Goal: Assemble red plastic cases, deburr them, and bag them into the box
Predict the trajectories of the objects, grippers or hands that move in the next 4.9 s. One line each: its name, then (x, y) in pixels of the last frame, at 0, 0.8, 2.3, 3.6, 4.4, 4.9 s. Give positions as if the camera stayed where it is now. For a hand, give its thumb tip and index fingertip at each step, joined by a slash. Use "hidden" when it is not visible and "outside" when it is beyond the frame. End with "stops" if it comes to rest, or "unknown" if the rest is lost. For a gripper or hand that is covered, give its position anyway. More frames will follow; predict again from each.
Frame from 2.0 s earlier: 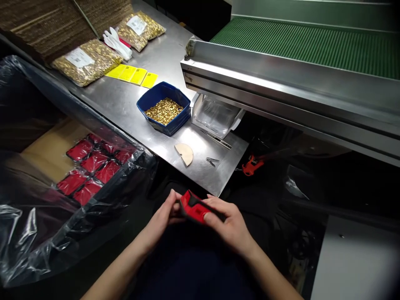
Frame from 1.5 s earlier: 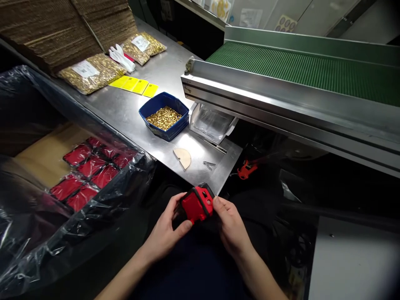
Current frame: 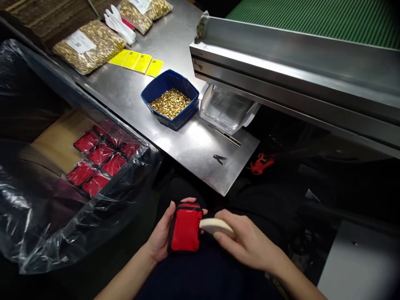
red and black plastic case: (186, 229) (189, 235) (187, 241) (189, 242) (186, 246) (187, 241)
cream half-round deburring pad: (216, 227) (206, 249) (219, 241) (201, 256) (199, 244) (199, 246)
left hand: (177, 200)/(194, 200) (188, 205)/(201, 208) (189, 205)/(203, 212) (191, 209)/(200, 215) (188, 212)/(197, 217) (189, 210)/(199, 220)
right hand: (217, 237)/(213, 231) (213, 256)/(214, 257) (218, 248)/(214, 245) (207, 259)/(209, 258) (203, 257)/(206, 255) (208, 254)/(211, 253)

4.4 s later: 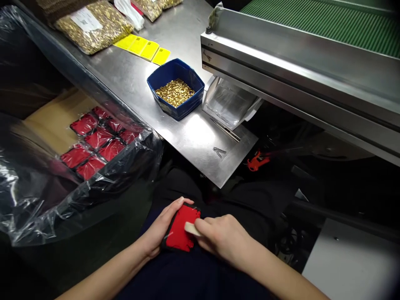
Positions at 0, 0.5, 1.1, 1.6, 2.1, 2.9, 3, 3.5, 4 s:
red and black plastic case: (181, 228) (182, 225) (182, 227) (181, 227) (180, 226) (173, 219) (173, 216) (157, 210) (166, 205)
cream half-round deburring pad: (193, 229) (193, 231) (190, 229) (191, 228) (192, 225) (210, 151) (202, 137) stops
orange air blow gun: (258, 162) (258, 162) (258, 162) (258, 162) (258, 162) (258, 162) (258, 162) (252, 163) (240, 205)
left hand: (185, 197)/(193, 204) (186, 196)/(194, 207) (187, 197)/(194, 206) (185, 198)/(193, 206) (184, 196)/(193, 206) (170, 188)/(188, 196) (167, 187)/(188, 194) (156, 184)/(178, 188) (168, 188)/(176, 184)
right hand: (197, 240)/(200, 238) (201, 238)/(204, 236) (198, 239)/(201, 239) (195, 237)/(201, 237) (196, 235)/(202, 236) (203, 149)/(207, 155) (200, 135)/(205, 138) (265, 168)/(258, 157) (244, 202)/(239, 198)

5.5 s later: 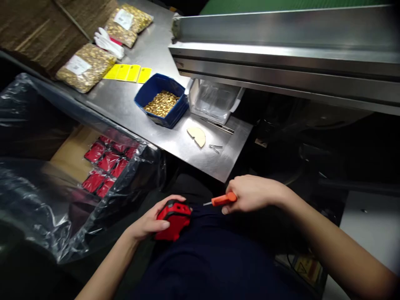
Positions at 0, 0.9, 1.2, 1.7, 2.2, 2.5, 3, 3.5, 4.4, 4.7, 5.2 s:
red and black plastic case: (173, 220) (188, 238) (188, 203) (203, 188) (211, 166) (212, 161) stops
orange air blow gun: (224, 199) (225, 195) (242, 180) (253, 145) (252, 149) (257, 147) stops
small clear plastic bag: hidden hidden hidden hidden hidden hidden hidden (194, 104) (193, 109) (203, 141) (252, 169)
left hand: (170, 226)/(185, 201) (180, 264)/(213, 237) (186, 205)/(198, 184) (201, 175)/(205, 172) (207, 155)/(207, 154) (208, 154)/(204, 147) (198, 166)/(194, 153) (193, 171)/(193, 162) (198, 168)/(200, 164) (211, 150)/(198, 132) (240, 162)/(232, 160)
right hand: (222, 216)/(238, 210) (233, 218)/(240, 210) (248, 180)/(241, 175) (260, 144)/(257, 138) (261, 147)/(254, 138) (256, 147)/(251, 140) (199, 109)/(200, 101) (204, 105)/(197, 100) (201, 116)/(194, 106) (209, 142)/(213, 137) (239, 181)/(247, 188)

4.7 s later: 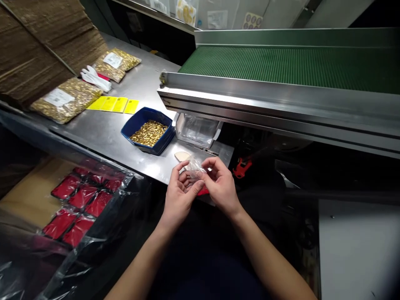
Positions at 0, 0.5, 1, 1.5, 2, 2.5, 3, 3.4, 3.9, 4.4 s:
red and black plastic case: (202, 188) (202, 188) (202, 188) (203, 182) (191, 235) (203, 222) (205, 221) (203, 223) (198, 226) (203, 227)
small clear plastic bag: (194, 172) (240, 193) (214, 216) (187, 222) (187, 216) (196, 210) (197, 211) (195, 216) (195, 219) (191, 218)
left hand: (202, 180)/(189, 163) (228, 188)/(222, 186) (204, 224)/(199, 233) (181, 223)/(174, 243) (183, 224)/(176, 243) (184, 222)/(184, 227) (189, 223)/(188, 232) (203, 231)/(202, 239) (200, 219)/(195, 219) (205, 218)/(206, 221)
right hand: (199, 173)/(202, 168) (230, 207)/(237, 213) (216, 199)/(222, 211) (207, 189)/(201, 195) (209, 247)/(207, 249) (209, 227)/(207, 228) (209, 230)/(208, 231) (207, 233)/(210, 238) (204, 240)/(208, 239) (204, 247)/(204, 246)

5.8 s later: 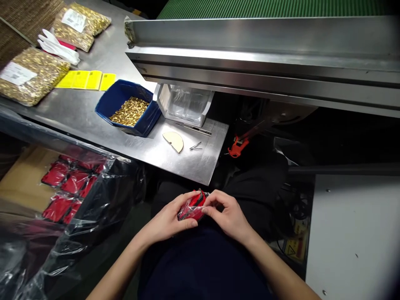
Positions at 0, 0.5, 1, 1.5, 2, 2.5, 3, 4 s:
red and black plastic case: (193, 208) (197, 208) (187, 213) (183, 215) (208, 243) (201, 243) (194, 225) (184, 205)
small clear plastic bag: (191, 208) (197, 209) (188, 213) (183, 217) (206, 240) (202, 238) (194, 222) (184, 202)
left hand: (197, 223)/(198, 193) (199, 232)/(200, 213) (164, 221)/(178, 219) unknown
right hand: (202, 208)/(204, 211) (208, 226)/(209, 230) (203, 241)/(200, 242) (203, 237)/(199, 240) (203, 219)/(193, 222) (205, 202)/(202, 205) (203, 198)/(203, 201) (180, 197)/(188, 193)

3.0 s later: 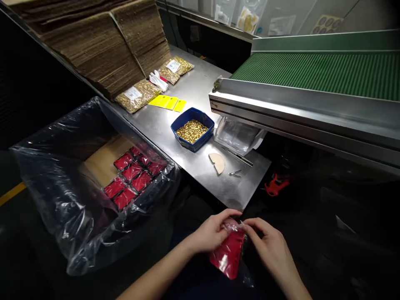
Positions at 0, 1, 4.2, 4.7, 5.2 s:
red and black plastic case: (228, 251) (224, 226) hidden hidden hidden
small clear plastic bag: (229, 248) (224, 223) hidden hidden hidden
small brass insert: hidden hidden hidden (289, 253) (289, 232)
small brass insert: hidden hidden hidden (297, 256) (310, 241)
left hand: (229, 239)/(242, 216) (215, 235)/(214, 200) unknown
right hand: (242, 226)/(239, 229) (223, 216)/(228, 215) unknown

